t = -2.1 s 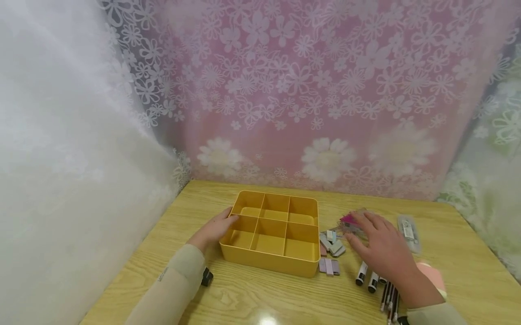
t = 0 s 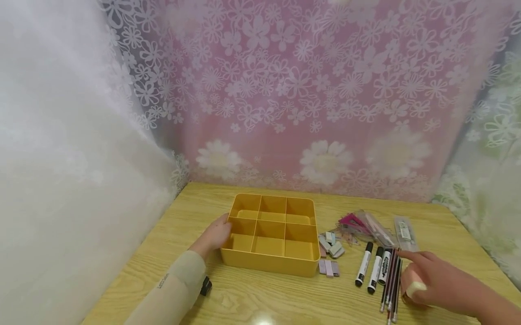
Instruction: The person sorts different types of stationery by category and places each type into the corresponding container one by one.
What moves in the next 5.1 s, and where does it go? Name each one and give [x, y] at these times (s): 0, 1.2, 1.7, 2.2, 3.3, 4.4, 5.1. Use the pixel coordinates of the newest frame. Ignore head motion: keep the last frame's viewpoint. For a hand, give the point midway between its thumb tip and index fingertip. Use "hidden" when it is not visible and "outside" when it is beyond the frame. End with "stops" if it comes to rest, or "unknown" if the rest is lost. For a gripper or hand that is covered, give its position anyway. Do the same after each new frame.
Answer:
pink and yellow sticky note pad: [413, 283] [395, 270] [352, 239] [307, 215] [241, 205] [243, 212] [249, 210]
right hand: [405, 271] [390, 261] [350, 231] [307, 208] [242, 201] [248, 215] [266, 213]

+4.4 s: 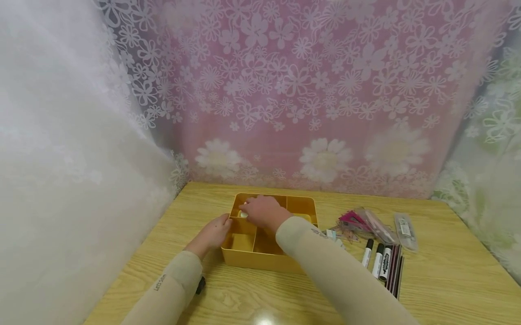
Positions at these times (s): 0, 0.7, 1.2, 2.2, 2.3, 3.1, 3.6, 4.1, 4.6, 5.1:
clear case with pink compass: [378, 227] [378, 227] [378, 227] [378, 227] [378, 227] [374, 223] [378, 218] [374, 211] [355, 213] [314, 206]
right hand: [248, 214] [267, 212] [311, 207] [382, 236] [384, 236] [389, 232] [397, 217] [390, 199] [357, 191] [316, 187]

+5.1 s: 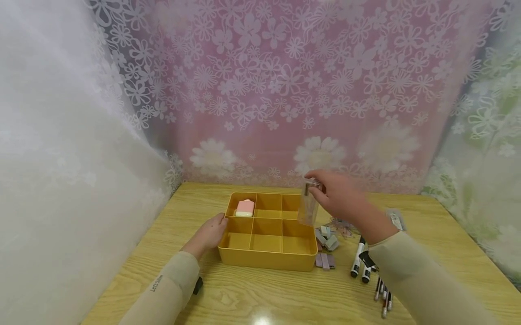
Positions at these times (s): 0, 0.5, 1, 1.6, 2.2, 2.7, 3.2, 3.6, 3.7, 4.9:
clear case with pink compass: [309, 202] [268, 206] [243, 216] [244, 226] stops
right hand: [311, 184] [269, 188] [247, 197] [246, 211] [252, 210] [276, 199] [336, 193] [387, 209] [390, 211] [416, 222]

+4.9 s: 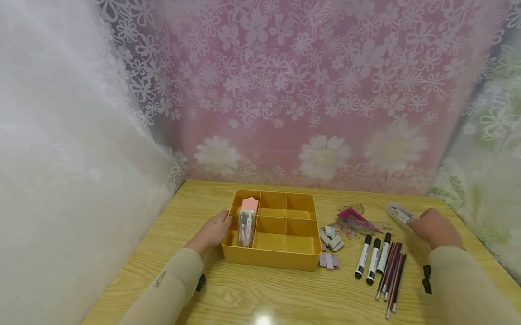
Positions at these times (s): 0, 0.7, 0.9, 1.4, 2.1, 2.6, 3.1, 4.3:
clear compass case with white label: [402, 216] [402, 198] [389, 193] [344, 186] [272, 201] [245, 221] [245, 227] [247, 228]
right hand: [422, 224] [417, 184] [399, 176] [351, 166] [280, 178] [250, 200] [248, 210] [287, 205]

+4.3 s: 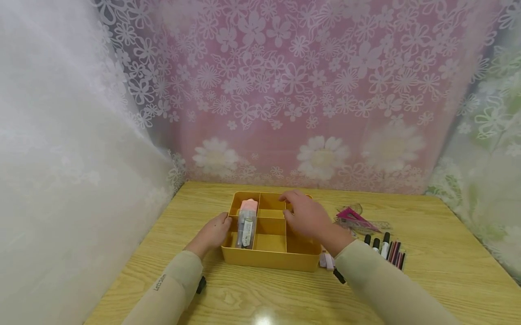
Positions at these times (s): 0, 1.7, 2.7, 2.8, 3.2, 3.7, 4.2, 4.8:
transparent straight ruler: hidden [369, 225] [367, 225] [367, 225] [368, 224] [355, 202] [326, 186] [282, 189]

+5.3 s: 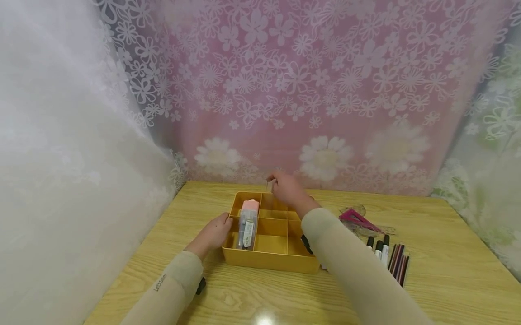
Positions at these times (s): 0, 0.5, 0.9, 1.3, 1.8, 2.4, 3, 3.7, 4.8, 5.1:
transparent straight ruler: [377, 229] [377, 229] [377, 229] [377, 229] [377, 229] [377, 229] [377, 229] [372, 229] [339, 193] [314, 181]
right hand: [276, 182] [274, 186] [277, 187] [283, 188] [318, 191] [374, 207] [392, 230] [397, 231] [354, 185] [328, 173]

